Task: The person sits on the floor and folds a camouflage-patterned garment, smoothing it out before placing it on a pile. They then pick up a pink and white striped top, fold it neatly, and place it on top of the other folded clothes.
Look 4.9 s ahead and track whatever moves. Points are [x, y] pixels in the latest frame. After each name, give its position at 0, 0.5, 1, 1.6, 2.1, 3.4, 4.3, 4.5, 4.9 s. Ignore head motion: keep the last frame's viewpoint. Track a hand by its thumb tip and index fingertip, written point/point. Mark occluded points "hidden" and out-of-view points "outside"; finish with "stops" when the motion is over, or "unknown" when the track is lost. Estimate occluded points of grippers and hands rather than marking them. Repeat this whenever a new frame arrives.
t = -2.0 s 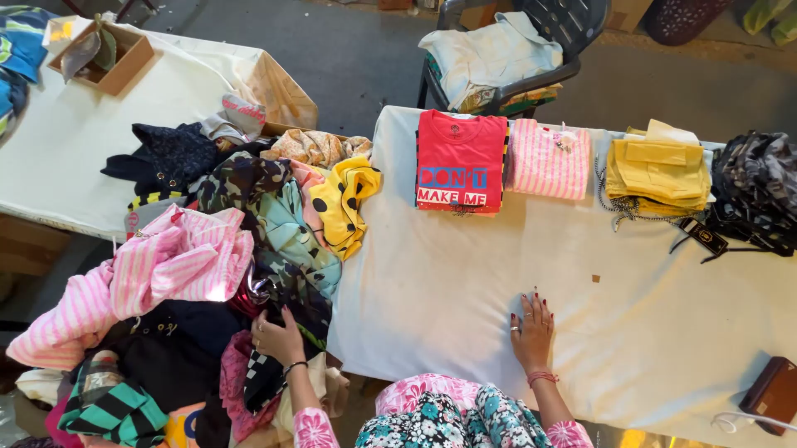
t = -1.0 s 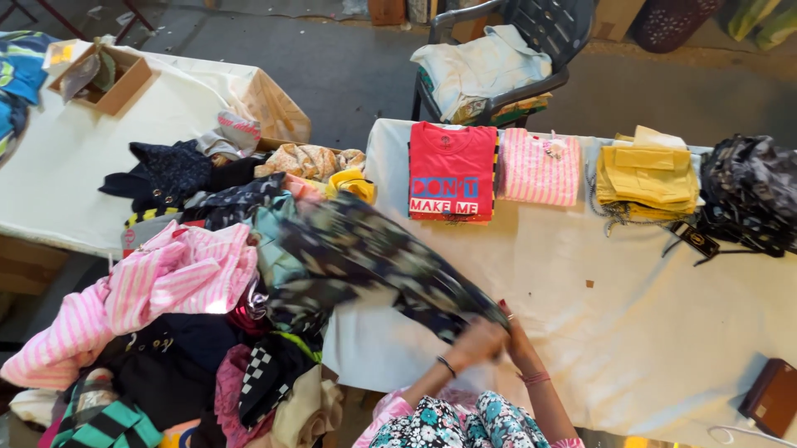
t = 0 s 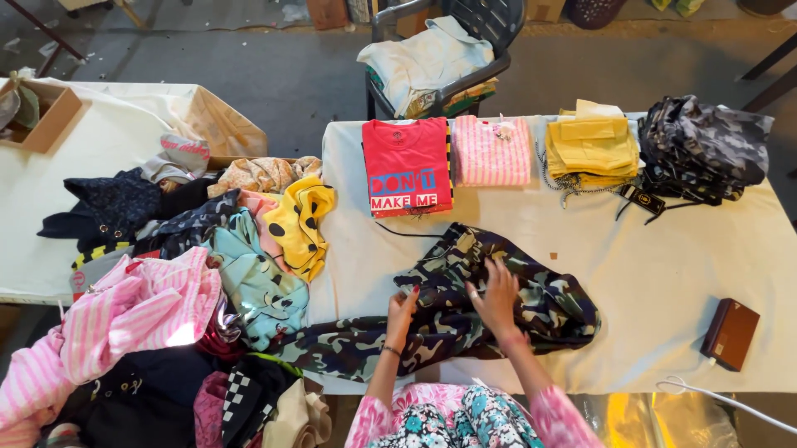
green camouflage pants: [467, 305] [473, 306] [518, 322] [492, 307] [483, 324] [520, 255] [522, 224] [499, 195] [435, 185]
left hand: [415, 289]/[412, 296] [416, 297]/[414, 292] [447, 295]/[451, 290] [453, 259]/[443, 258] [464, 265]/[472, 261] [538, 199]/[528, 181] [527, 155]/[528, 136] [428, 114]/[406, 107] [332, 119]/[309, 121]
right hand: [466, 284]/[488, 258] [522, 289]/[521, 290] [634, 282]/[646, 285] [537, 259]/[526, 252] [487, 275]/[487, 253] [504, 303]/[496, 291] [525, 269]/[518, 271] [587, 268]/[579, 264] [573, 268]/[576, 255]

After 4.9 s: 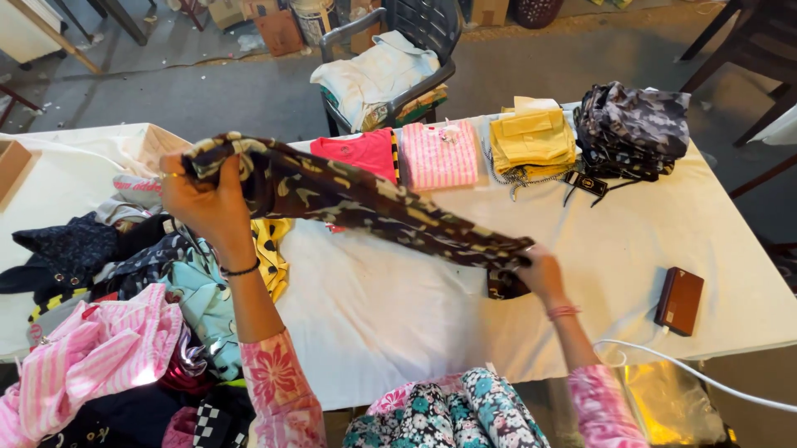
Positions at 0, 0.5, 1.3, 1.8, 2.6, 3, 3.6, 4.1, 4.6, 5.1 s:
green camouflage pants: [361, 202] [310, 237] [441, 282] [445, 282] [448, 296] [454, 289] [452, 292] [448, 296] stops
left hand: [235, 153]/[210, 157] [110, 199]/[75, 208] [261, 321]/[258, 308] [291, 312]/[284, 309] [295, 339]/[267, 344] [415, 293]/[416, 267] [356, 285]/[343, 265] [382, 263]/[387, 256] [391, 304]/[387, 279] [388, 280]/[389, 271]
right hand: [516, 265]/[517, 252] [539, 264]/[542, 254] [621, 310]/[622, 296] [619, 294]/[630, 288] [630, 303]/[661, 302] [433, 308]/[434, 277] [580, 276]/[597, 258] [602, 270]/[605, 255] [620, 284]/[649, 273] [563, 277]/[574, 253]

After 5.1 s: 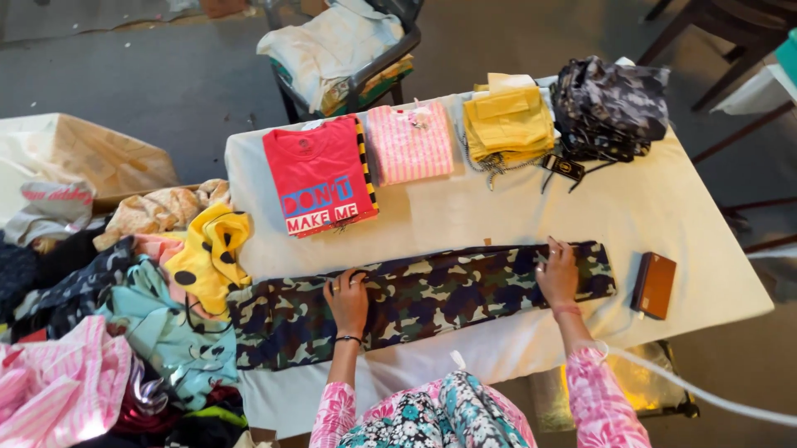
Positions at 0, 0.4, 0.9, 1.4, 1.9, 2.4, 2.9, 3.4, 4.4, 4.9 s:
green camouflage pants: [426, 295] [418, 296] [421, 292] [420, 291] [419, 295] [420, 297] [419, 296] [419, 295] [389, 305] [383, 309]
left hand: [360, 283]/[361, 274] [354, 291]/[354, 287] [356, 277]/[348, 268] [356, 270]/[354, 267] [369, 306]/[365, 292] [379, 307]/[365, 281] stops
right hand: [540, 262]/[550, 237] [526, 255]/[524, 241] [487, 257]/[488, 243] [485, 259]/[474, 242] [478, 264]/[474, 241] [457, 262]/[474, 238] [443, 269]/[459, 235] [540, 253]/[567, 235] [452, 287]/[458, 274] [432, 298]/[440, 280]

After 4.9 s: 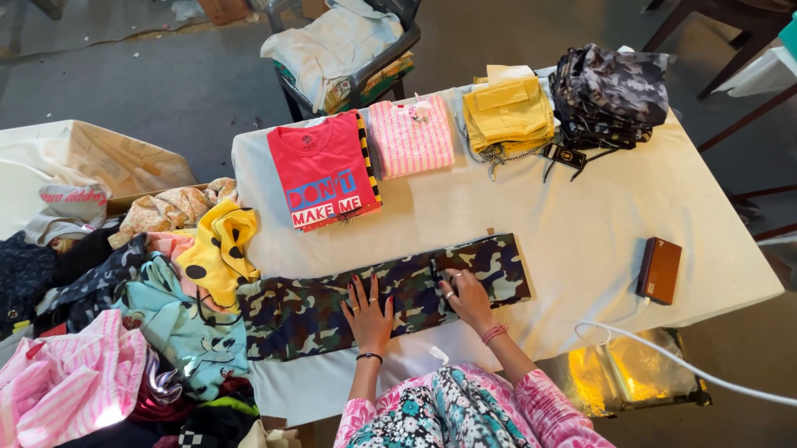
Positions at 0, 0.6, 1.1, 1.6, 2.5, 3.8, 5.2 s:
green camouflage pants: [392, 299] [393, 296] [394, 296] [407, 295] [377, 300] [376, 306] [427, 285]
left hand: [389, 297]/[372, 274] [390, 298]/[374, 275] [390, 299]/[373, 276] [402, 304]/[386, 278] [389, 287]/[376, 278] [313, 319]/[275, 321] [431, 318]/[412, 288]
right hand: [440, 288]/[448, 271] [456, 283]/[465, 253] [488, 262]/[505, 244] [530, 257]/[538, 257] [409, 303]/[408, 284] [413, 291]/[413, 263] [461, 274]/[476, 266]

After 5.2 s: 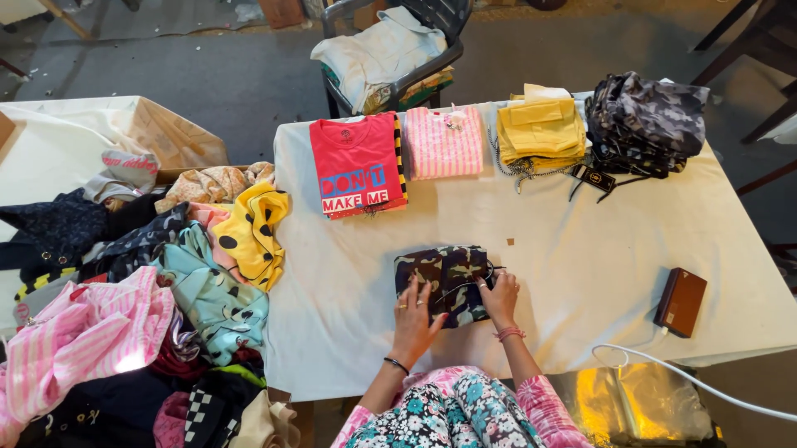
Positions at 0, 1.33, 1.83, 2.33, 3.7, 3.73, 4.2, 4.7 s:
green camouflage pants: [445, 284] outside outside outside hidden hidden hidden hidden
pink and white striped top: [115, 324] [115, 324] [115, 324] [115, 324] [115, 324] [115, 324] [125, 310] [275, 299]
left hand: [445, 316]/[430, 284] [412, 319]/[396, 305] unknown
right hand: [478, 278]/[494, 273] [646, 218]/[648, 206] [670, 121]/[666, 96] [628, 176]/[648, 148] unknown

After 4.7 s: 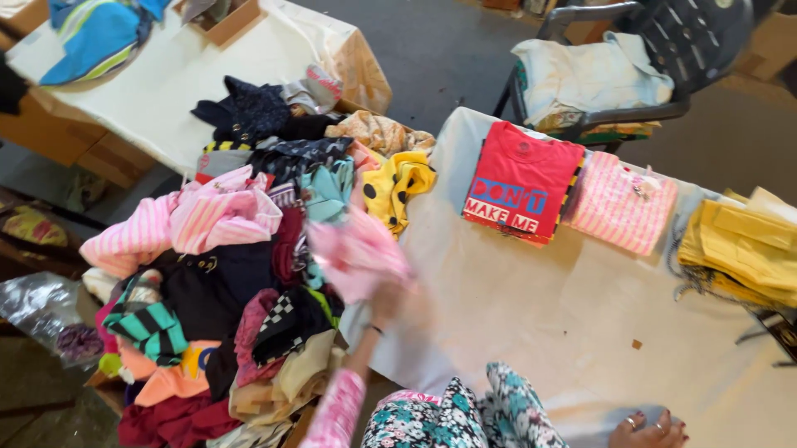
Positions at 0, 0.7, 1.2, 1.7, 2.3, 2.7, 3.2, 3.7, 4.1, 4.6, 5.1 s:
pink and white striped top: [359, 255] [396, 262] [486, 311] [484, 311] [515, 308] [513, 307] [512, 337] [525, 352] [517, 335] [528, 335] [521, 328]
left hand: [409, 288]/[404, 282] [378, 265]/[374, 261] [518, 397]/[522, 389] [507, 299]/[501, 296] [442, 322]/[456, 332] [464, 324]/[455, 312] [431, 333]/[415, 317] [515, 286]/[494, 275] [483, 263]/[465, 238] [502, 333]/[502, 299] [551, 361]/[561, 333]
right hand: [643, 417]/[668, 416] [634, 407]/[662, 404] [640, 404]/[668, 401] [547, 344]/[554, 343] [608, 401]/[608, 396] [587, 384]/[625, 372] [616, 396]/[652, 403] [617, 358]/[643, 367] [644, 335]/[679, 338] [580, 366]/[607, 346] [576, 376]/[585, 373]

